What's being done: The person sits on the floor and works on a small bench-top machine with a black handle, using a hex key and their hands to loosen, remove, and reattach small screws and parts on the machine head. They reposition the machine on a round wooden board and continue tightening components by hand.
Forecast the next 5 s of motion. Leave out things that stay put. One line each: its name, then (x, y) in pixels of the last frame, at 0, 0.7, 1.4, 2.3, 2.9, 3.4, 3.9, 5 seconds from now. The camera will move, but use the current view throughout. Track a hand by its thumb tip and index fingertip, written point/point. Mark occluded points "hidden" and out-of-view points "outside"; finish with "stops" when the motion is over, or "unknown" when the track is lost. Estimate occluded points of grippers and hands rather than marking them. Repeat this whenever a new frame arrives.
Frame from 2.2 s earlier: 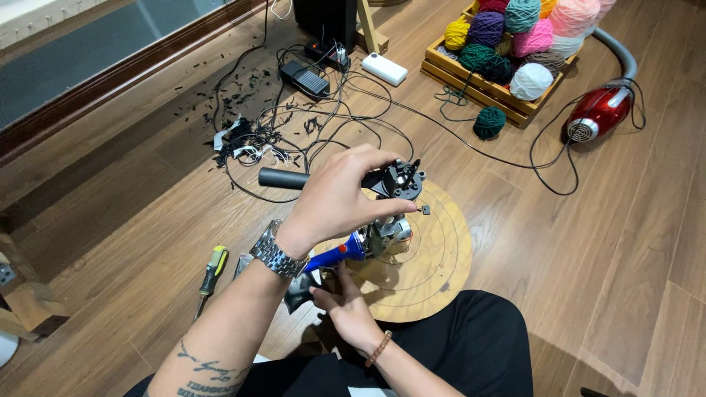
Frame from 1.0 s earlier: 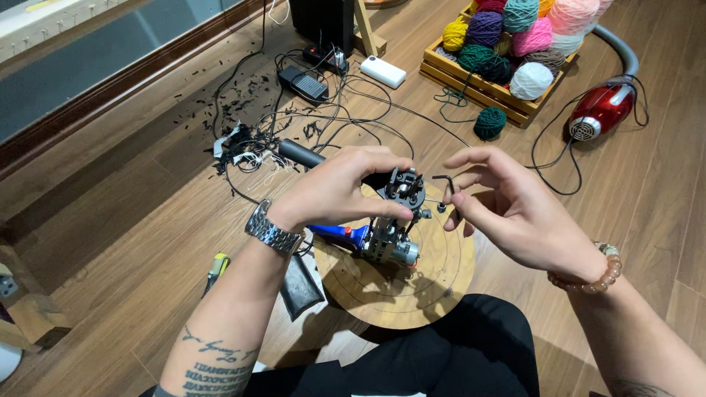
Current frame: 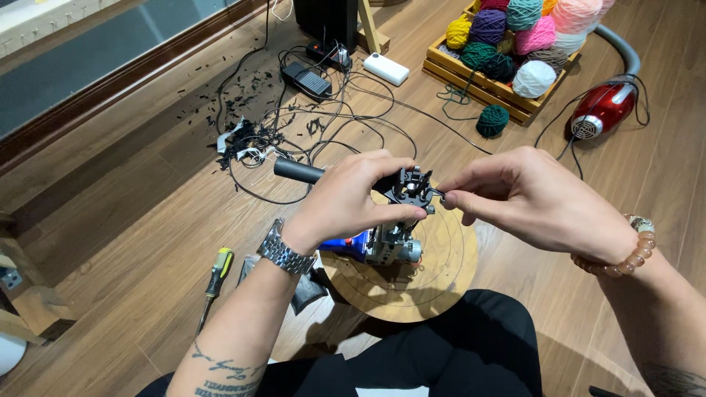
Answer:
left hand: (426, 217)/(418, 168) (426, 217)/(418, 169) (426, 214)/(417, 169) (429, 207)/(409, 182) (427, 206)/(409, 181) (401, 254)/(367, 229) (419, 243)/(371, 207) (411, 245)/(369, 214)
right hand: (443, 199)/(440, 213) (432, 202)/(443, 214) (434, 205)/(439, 213) (442, 216)/(417, 191) (452, 213)/(424, 193) (450, 208)/(429, 193) (435, 208)/(437, 207) (451, 205)/(425, 196)

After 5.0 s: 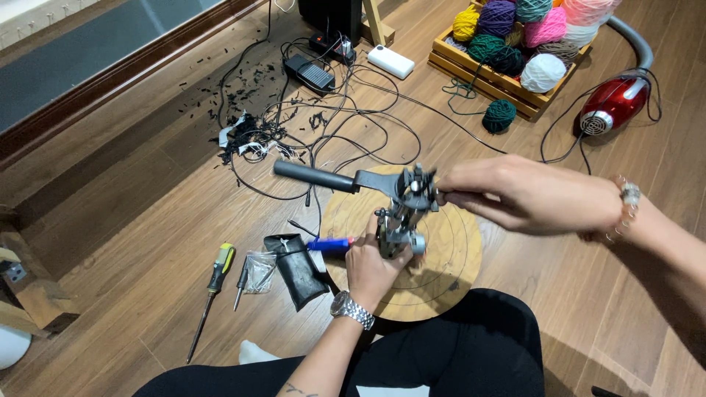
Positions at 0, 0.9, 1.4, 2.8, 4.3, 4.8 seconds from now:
black hex key: (441, 192) (442, 178) (452, 180) (436, 191) (437, 197) (437, 190)
left hand: (413, 245)/(371, 212) (422, 249)/(368, 201) (434, 222)/(422, 201) (432, 216)/(424, 198) (439, 203)/(432, 191) (435, 199)/(430, 192)
right hand: (455, 208)/(428, 197) (452, 186)/(441, 171) (456, 172)/(455, 159) (441, 193)/(442, 178) (443, 209)/(443, 193) (458, 192)/(437, 171)

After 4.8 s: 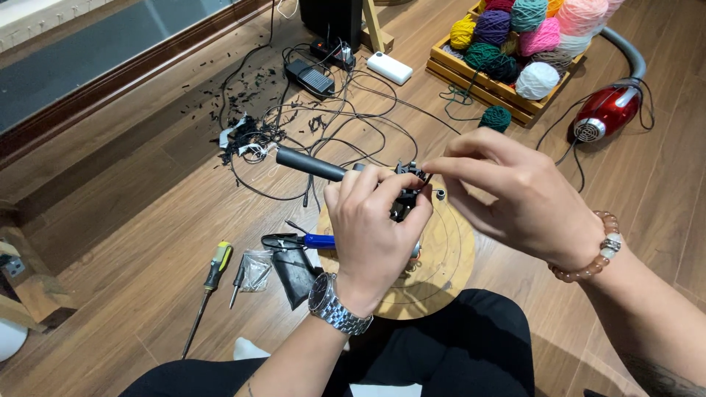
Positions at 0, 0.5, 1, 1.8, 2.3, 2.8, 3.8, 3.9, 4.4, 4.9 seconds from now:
tufting gun with black handle and blue grip: (404, 207) (399, 207) (402, 202) (394, 218) (398, 216) (403, 215) (404, 220) stops
black hex key: (426, 181) (419, 181) (423, 175) (379, 150) (388, 179) (401, 186) (403, 186) (401, 186) (396, 188) (395, 189)
left hand: (424, 191)/(420, 185) (422, 190)/(422, 172) (427, 182)/(428, 172) (391, 167)/(387, 160) (392, 189)/(397, 186) (407, 198)/(407, 191) (405, 197)/(406, 191) (403, 198)/(405, 191) stops
right hand: (445, 184)/(426, 163) (436, 179)/(416, 169) (442, 180)/(427, 163) (415, 198)/(432, 197) (419, 195)/(426, 196) (418, 190)/(431, 198) (420, 195)/(424, 189) (420, 193)/(428, 188) (418, 198)/(426, 189) (419, 194)/(429, 195)

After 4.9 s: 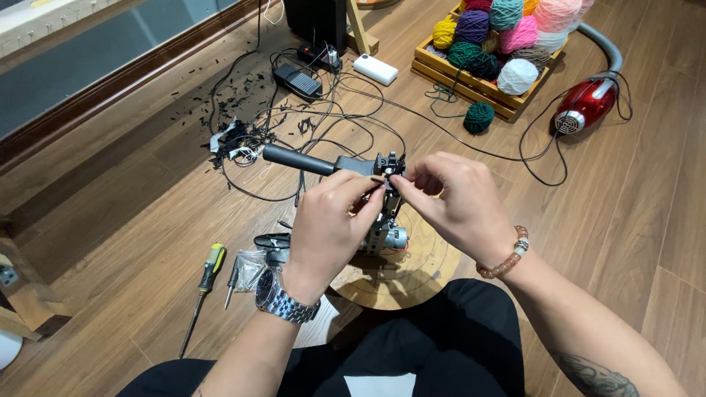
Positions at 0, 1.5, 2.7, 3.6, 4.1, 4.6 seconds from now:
black hex key: (376, 179) (369, 200) (359, 202) (352, 200) (349, 202) (350, 206)
small square metal plate: hidden (417, 202) (419, 202) (420, 186) (417, 185) (413, 184)
left hand: (379, 188)/(384, 180) (379, 208)/(384, 201) (373, 210)/(375, 208) (365, 208)/(367, 206) (363, 210)/(365, 208) (363, 213)/(364, 215)
right hand: (399, 182)/(409, 183) (426, 210)/(424, 204) (416, 207)/(417, 202) (416, 187)/(417, 182) (414, 193)/(410, 180) (430, 197)/(422, 191)

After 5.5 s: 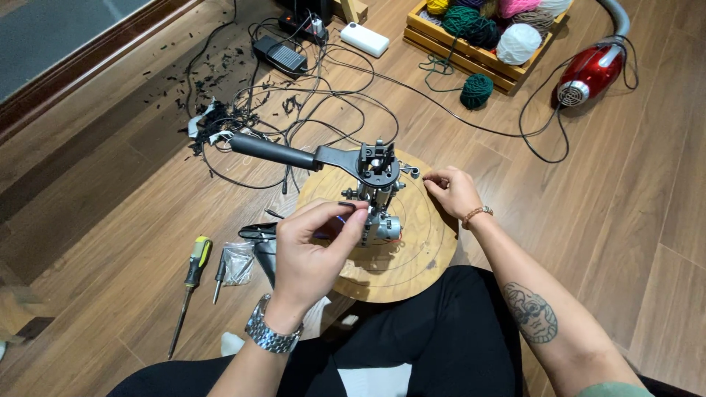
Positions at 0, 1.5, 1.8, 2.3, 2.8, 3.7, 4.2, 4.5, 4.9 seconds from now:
black hex key: (347, 204) (357, 180) (347, 179) hidden hidden (377, 182) (383, 193) (377, 183) (378, 182)
left hand: (364, 211)/(364, 211) (375, 190)/(364, 142) (378, 187)/(364, 147) (384, 189)/(359, 156) (384, 185)/(358, 159) (380, 186)/(357, 157) (384, 186)/(363, 145) (378, 186)/(361, 174) (381, 181)/(367, 173)
right hand: (426, 185)/(424, 179) (388, 183)/(387, 177) (380, 183)/(378, 174) (393, 179)/(389, 179) (384, 182)/(378, 182) (380, 191)/(404, 208) (372, 209)/(388, 213) (375, 206)/(372, 177) (380, 206)/(369, 180)

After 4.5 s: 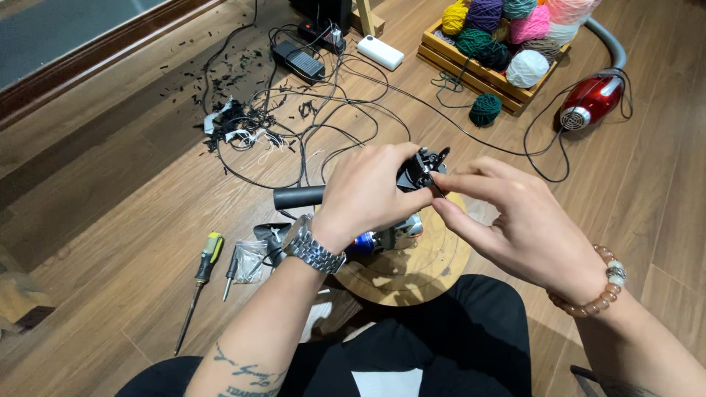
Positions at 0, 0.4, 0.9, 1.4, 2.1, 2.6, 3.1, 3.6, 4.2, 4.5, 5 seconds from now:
black hex key: (437, 187) (439, 186) (443, 185) (441, 185) (448, 187) (446, 188) (434, 184) (438, 184) (442, 173) (438, 166) (437, 162)
left hand: (429, 191)/(410, 179) (434, 187)/(416, 179) (432, 184)/(415, 178) (433, 188)/(427, 171) (412, 241)/(377, 209) (415, 222)/(368, 195) (412, 230)/(368, 195) (412, 235)/(369, 197) (412, 230)/(371, 195) (409, 229)/(370, 195) (403, 237)/(391, 228)
right hand: (436, 209)/(429, 182) (442, 208)/(428, 185) (446, 206)/(431, 177) (442, 208)/(433, 179) (440, 188)/(438, 178) (443, 179)/(435, 172) (448, 193)/(426, 171) (451, 188)/(425, 170) (463, 167)/(440, 176) (451, 150)/(445, 160) (443, 168)/(441, 157)

